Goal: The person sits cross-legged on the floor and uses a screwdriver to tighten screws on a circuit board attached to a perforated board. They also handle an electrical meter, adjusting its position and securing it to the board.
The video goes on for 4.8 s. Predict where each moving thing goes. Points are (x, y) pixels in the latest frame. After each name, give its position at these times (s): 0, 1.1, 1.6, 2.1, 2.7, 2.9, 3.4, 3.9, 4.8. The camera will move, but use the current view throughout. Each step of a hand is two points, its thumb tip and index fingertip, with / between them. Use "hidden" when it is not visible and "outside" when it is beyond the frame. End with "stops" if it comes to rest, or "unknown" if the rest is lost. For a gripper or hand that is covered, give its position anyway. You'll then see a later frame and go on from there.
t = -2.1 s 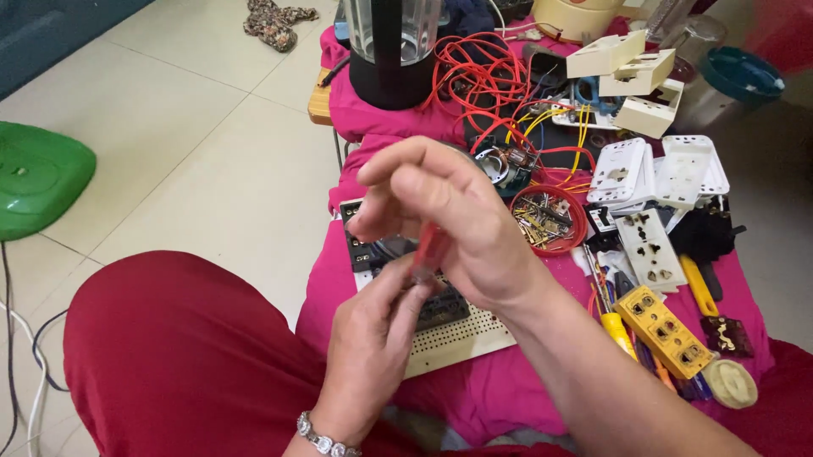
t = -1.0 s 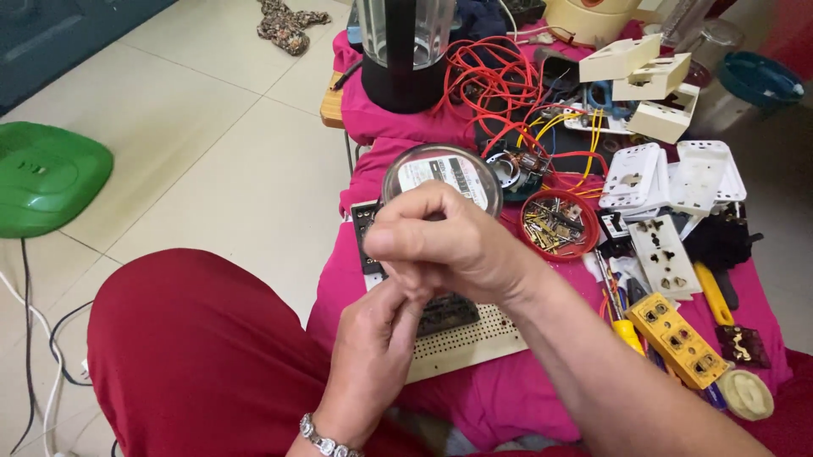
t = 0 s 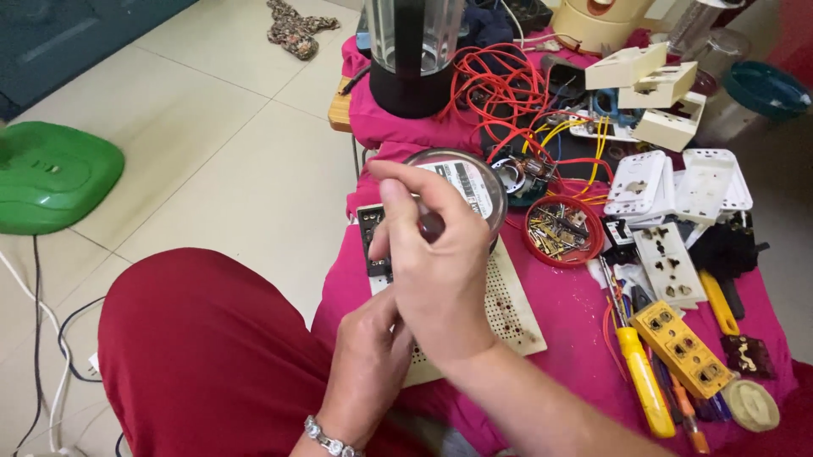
red-handled screwdriver: (428, 230) (434, 240) (421, 255) (409, 270) (410, 238) (412, 229) (409, 287) (403, 235) (402, 274)
left hand: (418, 322)/(418, 306) (419, 317)/(427, 302) (419, 318)/(423, 303) (413, 318)/(428, 297) (415, 323)/(425, 308) (415, 324)/(412, 329) (414, 327)/(433, 311) stops
right hand: (388, 196)/(370, 175) (390, 264)/(361, 214) (388, 178)/(399, 255) (357, 246)/(343, 277) (356, 272)/(318, 208) (351, 226)/(326, 252) (355, 267)/(308, 217) (343, 246)/(326, 151) (349, 249)/(314, 251)

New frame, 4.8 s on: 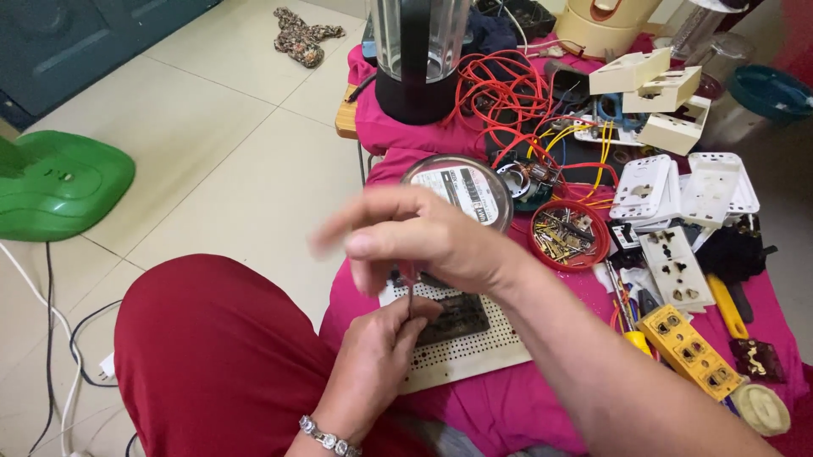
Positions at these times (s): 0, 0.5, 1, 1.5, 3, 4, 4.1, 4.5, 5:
red-handled screwdriver: (409, 273) (408, 235) (403, 237) (425, 227) (574, 264) (617, 293) (622, 300) (603, 286) (612, 320)
perforated board with electric meter and black socket block: (470, 216) (470, 216) (470, 216) (470, 216) (470, 216) (470, 216) (470, 216) (470, 273) (455, 276)
left hand: (419, 328)/(436, 312) (418, 331)/(427, 319) (413, 335)/(417, 333) (418, 332)/(426, 323) (344, 314)/(338, 274) (401, 350)/(400, 348) (396, 345)/(391, 331) (381, 307)/(376, 309) (371, 271)/(362, 263)
right hand: (357, 247)/(323, 249) (358, 249)/(339, 216) (354, 223)/(345, 227) (373, 208)/(368, 252) (625, 191)/(608, 172) (650, 263)/(650, 261) (666, 267)/(664, 273) (671, 277)/(665, 286) (694, 288)/(658, 305)

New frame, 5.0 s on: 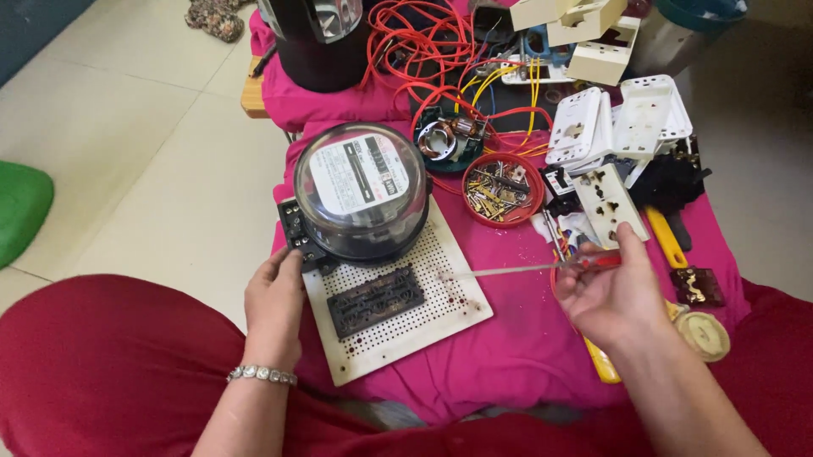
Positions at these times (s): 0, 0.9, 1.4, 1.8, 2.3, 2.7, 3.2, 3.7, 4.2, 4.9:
red-handled screwdriver: (553, 267) (550, 262) (549, 256) (548, 288) (495, 273) (470, 281) (454, 293) (433, 328) (404, 291) (409, 279)
perforated board with electric meter and black socket block: (375, 250) (369, 250) (369, 250) (377, 248) (369, 247) (359, 251) (355, 264) (357, 267) (358, 223) (376, 211)
left hand: (294, 258)/(291, 250) (374, 303)/(366, 289) (397, 316)/(375, 269) (288, 256)/(281, 250) (304, 265)/(301, 274) (277, 260)/(283, 255) (286, 278)/(281, 275) (285, 257)/(280, 246) (297, 159)/(297, 159) (277, 200)/(272, 188)
right hand: (627, 223)/(593, 245) (629, 231)/(592, 254) (626, 227)/(590, 252) (616, 211)/(583, 252) (468, 281)/(486, 293) (436, 296)/(479, 269) (421, 310)/(439, 316) (406, 348)/(427, 354) (370, 301)/(383, 317) (374, 297)/(384, 298)

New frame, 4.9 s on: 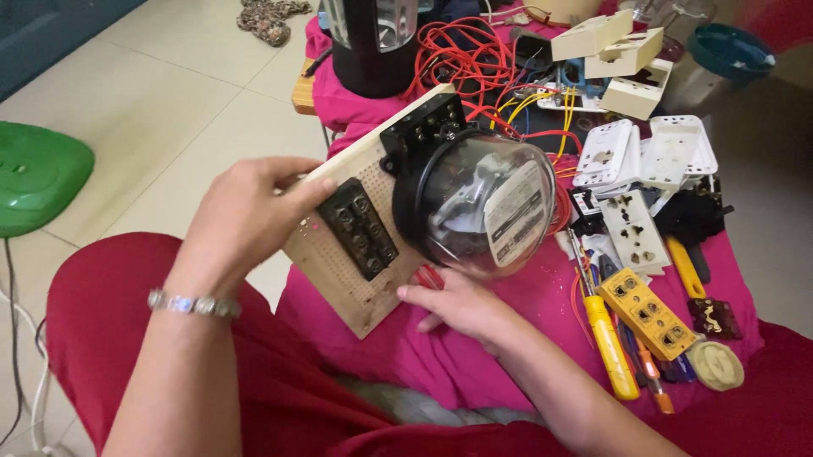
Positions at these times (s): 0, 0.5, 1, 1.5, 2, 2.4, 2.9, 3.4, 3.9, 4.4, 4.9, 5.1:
red-handled screwdriver: (431, 279) (441, 289) (545, 356) (477, 364) (455, 333) (459, 334) (453, 328) (456, 335) (452, 331) stops
perforated board with electric meter and black socket block: (409, 209) (394, 211) (409, 210) (404, 198) (388, 184) (388, 185) (397, 188) stops
left hand: (327, 183)/(319, 175) (293, 207)/(279, 201) (306, 186)/(296, 166) (304, 174)/(299, 158) (280, 161)/(276, 152) (284, 166)/(277, 155) (296, 171)/(285, 155) (295, 174)/(283, 158) (293, 165)/(278, 164) (291, 174)/(280, 162) stops
right hand: (396, 292)/(403, 296) (414, 297)/(428, 315) (562, 376)/(553, 348) (503, 411)/(504, 381) (479, 379)/(471, 337) (481, 372)/(468, 331) (476, 366)/(464, 333) (471, 370)/(469, 334) (455, 372)/(445, 335) (474, 338)/(447, 341) (486, 340)/(443, 335) (446, 372)/(449, 336)

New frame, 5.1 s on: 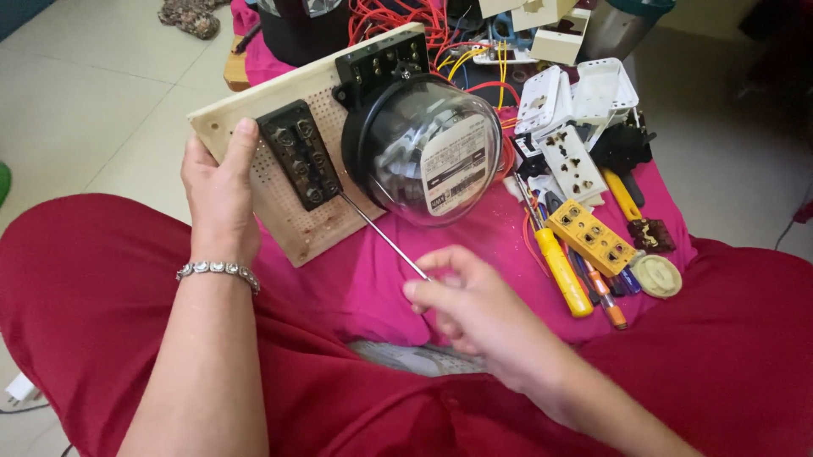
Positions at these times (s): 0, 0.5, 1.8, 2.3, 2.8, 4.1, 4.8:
right hand: (411, 291)/(413, 269) (441, 258)/(404, 265) (448, 256)/(424, 260) (428, 278)/(422, 249) (430, 284)/(429, 260) (419, 292)/(409, 264) (419, 285)/(410, 264)

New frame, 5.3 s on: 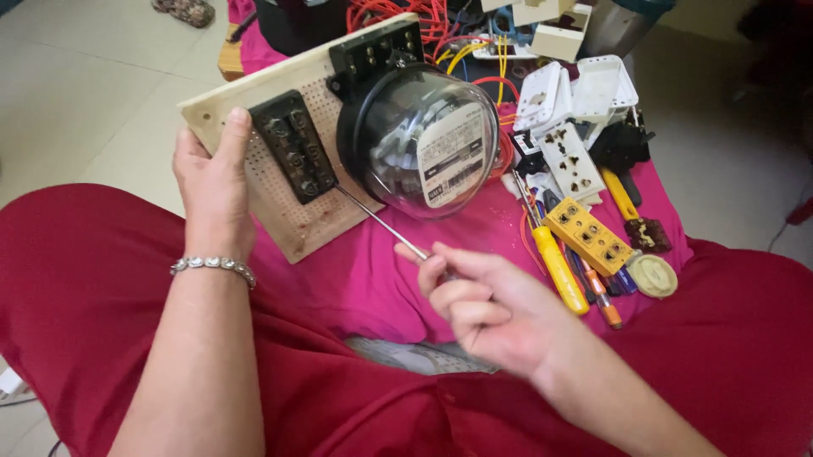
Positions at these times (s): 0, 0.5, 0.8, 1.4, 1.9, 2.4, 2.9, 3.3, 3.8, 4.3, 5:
right hand: (441, 247)/(417, 246) (427, 269)/(414, 251) (424, 271)/(411, 265) (425, 266)/(401, 258) (431, 265)/(403, 253) (427, 270)/(412, 256) (423, 278)/(408, 254) (429, 259)/(421, 262) (439, 255)/(409, 259) (427, 268)/(418, 255) (426, 270)/(413, 261)

